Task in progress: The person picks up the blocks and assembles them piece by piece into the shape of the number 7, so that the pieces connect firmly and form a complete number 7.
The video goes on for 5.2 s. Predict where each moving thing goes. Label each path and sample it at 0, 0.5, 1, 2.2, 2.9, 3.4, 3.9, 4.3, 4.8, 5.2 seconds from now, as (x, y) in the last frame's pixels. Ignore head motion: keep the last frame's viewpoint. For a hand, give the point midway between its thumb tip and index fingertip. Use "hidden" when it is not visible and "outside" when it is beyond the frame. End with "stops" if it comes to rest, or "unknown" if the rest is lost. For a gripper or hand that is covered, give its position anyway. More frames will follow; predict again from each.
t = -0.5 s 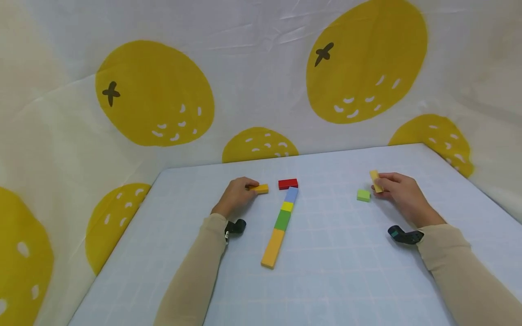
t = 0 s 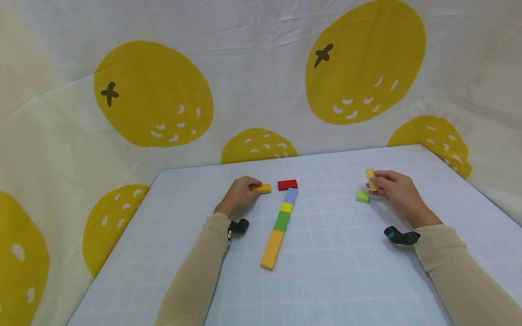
pale yellow rectangular block: (371, 179) (370, 179) (361, 180) (348, 184) (343, 186) (336, 192) (321, 193) (311, 188) (297, 182) (285, 182)
left hand: (259, 190) (263, 189) (264, 189) (267, 188) (267, 189) (261, 189) (250, 192) (246, 200) (239, 207) (237, 209)
right hand: (373, 175) (372, 175) (362, 175) (348, 179) (343, 182) (334, 189) (320, 191) (310, 186) (296, 181) (285, 181)

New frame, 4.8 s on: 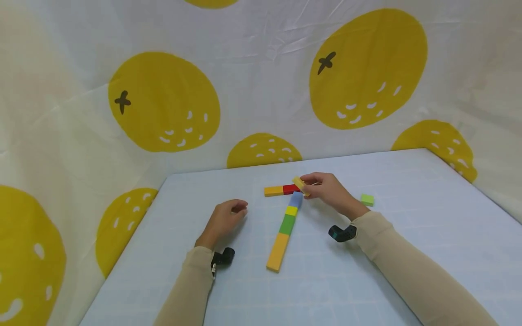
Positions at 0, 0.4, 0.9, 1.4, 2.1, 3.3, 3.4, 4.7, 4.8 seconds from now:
pale yellow rectangular block: (301, 186) (289, 185) (275, 181) (267, 180) (255, 181) (252, 188) (252, 190) stops
right hand: (300, 184) (289, 184) (277, 182) (266, 180) (255, 181) (253, 189) (253, 190) (260, 193) (261, 193)

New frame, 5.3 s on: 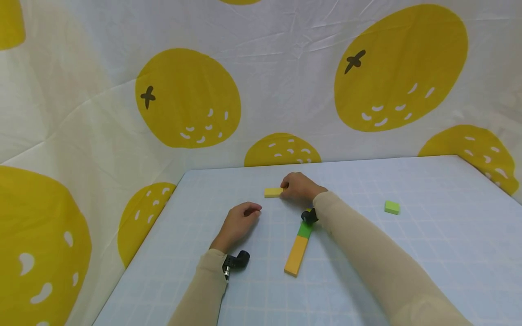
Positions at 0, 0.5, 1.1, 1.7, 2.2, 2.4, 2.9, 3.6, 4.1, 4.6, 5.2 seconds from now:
right hand: (280, 193) (281, 193) (283, 187) (304, 173) (320, 179) (329, 182) (361, 185) (395, 191) (399, 202) (398, 204) (397, 206)

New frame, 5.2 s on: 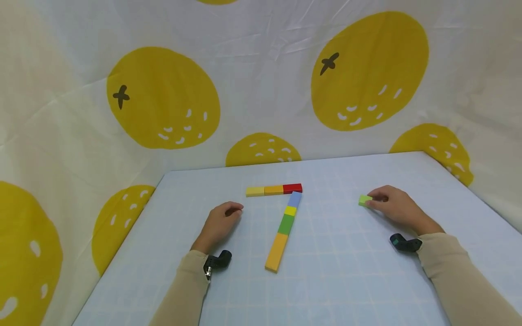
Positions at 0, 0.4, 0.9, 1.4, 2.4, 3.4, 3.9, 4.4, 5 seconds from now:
light green square block: (365, 200) (363, 200) (355, 200) (343, 192) (318, 182) (291, 181) (279, 179) (267, 177) (255, 179)
left hand: (239, 211) (239, 212) (240, 212) (240, 212) (242, 216) (265, 251) (274, 260) (276, 263) (278, 263)
right hand: (370, 200) (366, 201) (358, 199) (345, 190) (317, 181) (290, 181) (278, 179) (265, 176) (255, 179)

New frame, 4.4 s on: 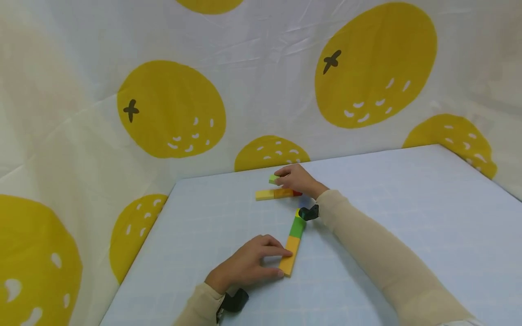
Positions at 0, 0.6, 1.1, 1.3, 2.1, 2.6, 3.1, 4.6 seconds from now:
light green square block: (274, 179) (262, 183) (257, 187) (254, 188) (250, 194) stops
right hand: (273, 179) (262, 182) (256, 186) (254, 187) (249, 195) (249, 197) (250, 197) (298, 179)

